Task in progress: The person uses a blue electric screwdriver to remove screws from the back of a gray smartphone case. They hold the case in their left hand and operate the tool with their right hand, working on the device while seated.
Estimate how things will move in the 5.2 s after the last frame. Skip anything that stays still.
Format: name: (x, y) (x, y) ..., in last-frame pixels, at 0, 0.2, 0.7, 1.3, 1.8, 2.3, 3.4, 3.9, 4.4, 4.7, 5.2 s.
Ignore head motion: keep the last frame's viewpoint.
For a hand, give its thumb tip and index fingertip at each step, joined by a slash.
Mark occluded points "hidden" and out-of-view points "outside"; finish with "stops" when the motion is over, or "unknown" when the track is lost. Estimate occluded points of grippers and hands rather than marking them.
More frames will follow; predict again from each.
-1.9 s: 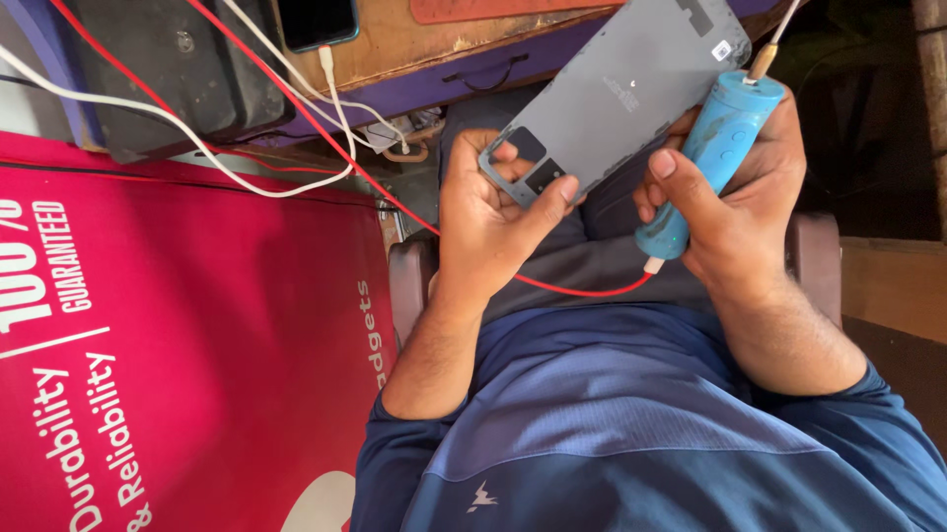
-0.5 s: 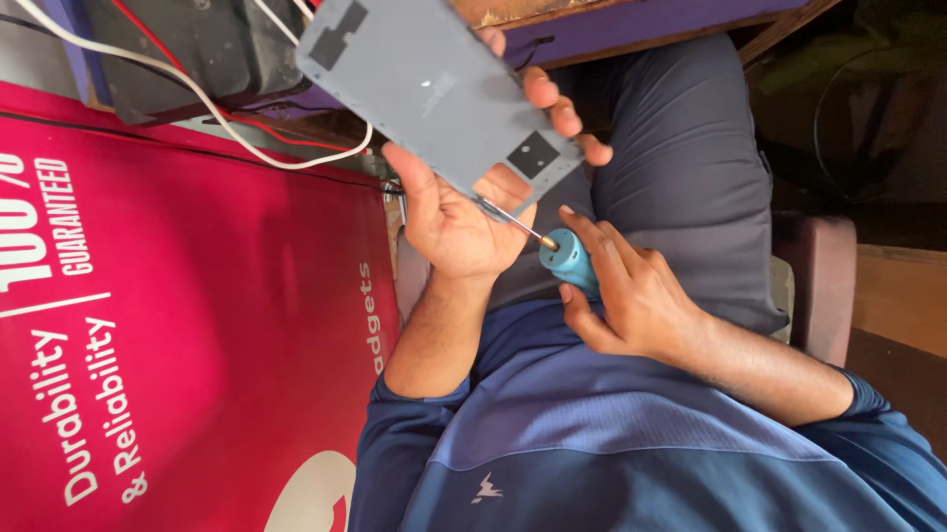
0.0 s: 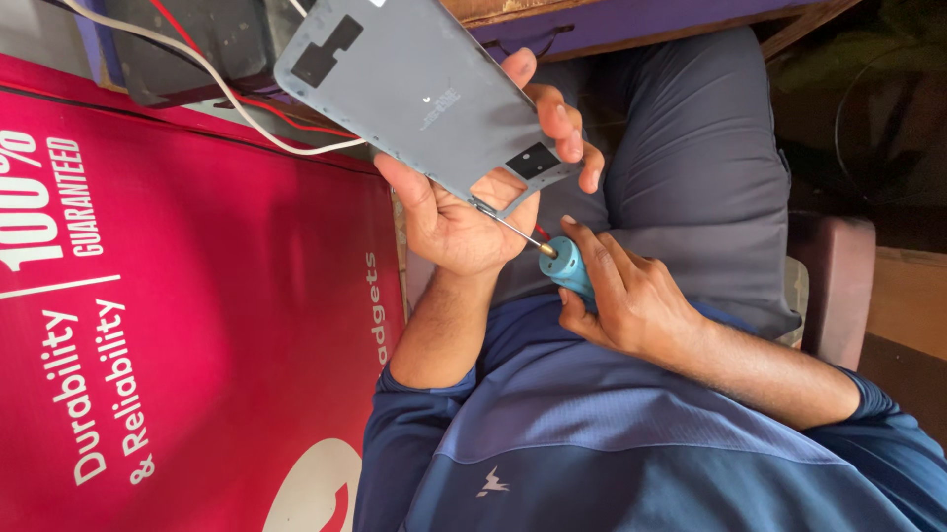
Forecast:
gray phone back cover: (426, 100) (423, 99) (416, 117) (381, 95) (473, 135) (487, 155) (483, 177) (470, 163) (462, 160) (481, 169) (480, 175)
blue electric screwdriver: (570, 269) (568, 273) (568, 274) (608, 258) (635, 229) (627, 229) stops
left hand: (369, 169)/(520, 81) (366, 163)/(519, 80) (363, 187)/(525, 104) (389, 133)/(449, 99) (535, 127)/(538, 87) (572, 141)/(559, 89) (562, 156)/(559, 110) (553, 163)/(555, 114) (540, 167)/(543, 121) (558, 170)/(562, 129) (566, 168)/(557, 125)
right hand: (566, 290)/(576, 218) (565, 296)/(573, 227) (565, 300)/(571, 229) (600, 279)/(605, 220) (621, 254)/(642, 183) (613, 253)/(633, 183) (617, 258)/(641, 183) stops

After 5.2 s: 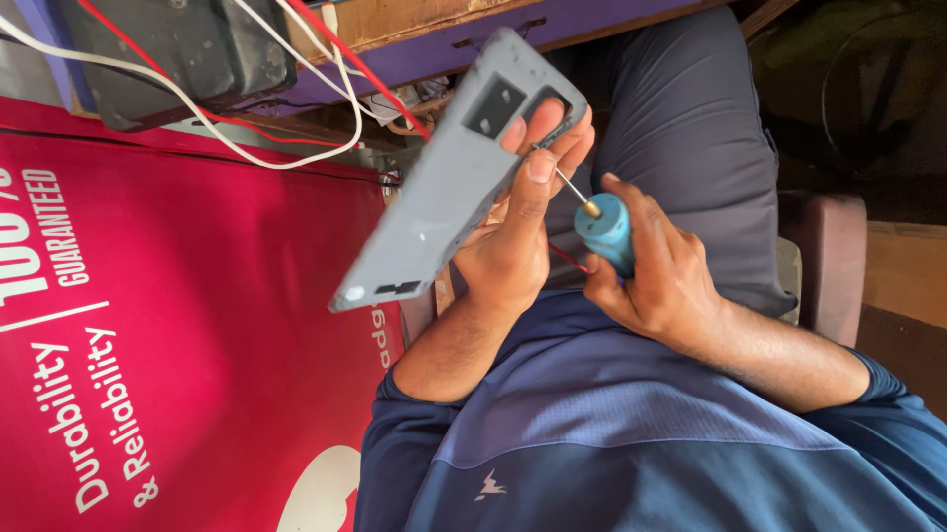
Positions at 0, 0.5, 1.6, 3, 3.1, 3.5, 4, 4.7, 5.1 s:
gray phone back cover: (451, 180) (426, 184) (436, 168) (515, 44) (519, 35) (520, 46) (507, 57) (454, 43) (479, 43)
left hand: (537, 169)/(525, 126) (542, 173)/(522, 170) (543, 164)/(539, 164) (523, 152)/(530, 108) (525, 153)/(534, 110) (532, 161)/(535, 124) (536, 160)/(537, 134) (480, 126)/(514, 106) (493, 129)/(517, 111)

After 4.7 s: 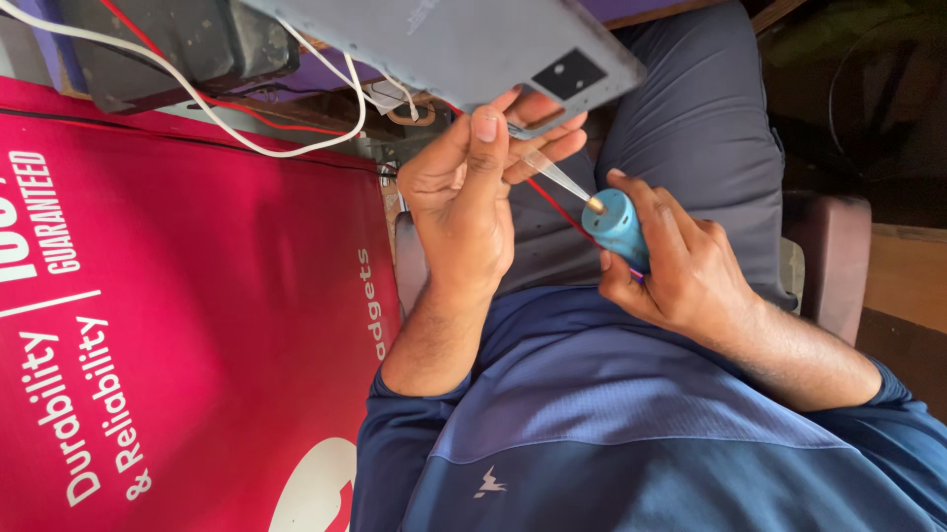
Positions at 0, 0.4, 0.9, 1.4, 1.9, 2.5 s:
gray phone back cover: (466, 33) (491, 33) (492, 37) (511, 43) stops
left hand: (491, 119)/(525, 99) (503, 122)/(528, 104) (506, 117)/(533, 108) (520, 131)/(536, 113) (516, 128)/(537, 107) (517, 128)/(541, 116)

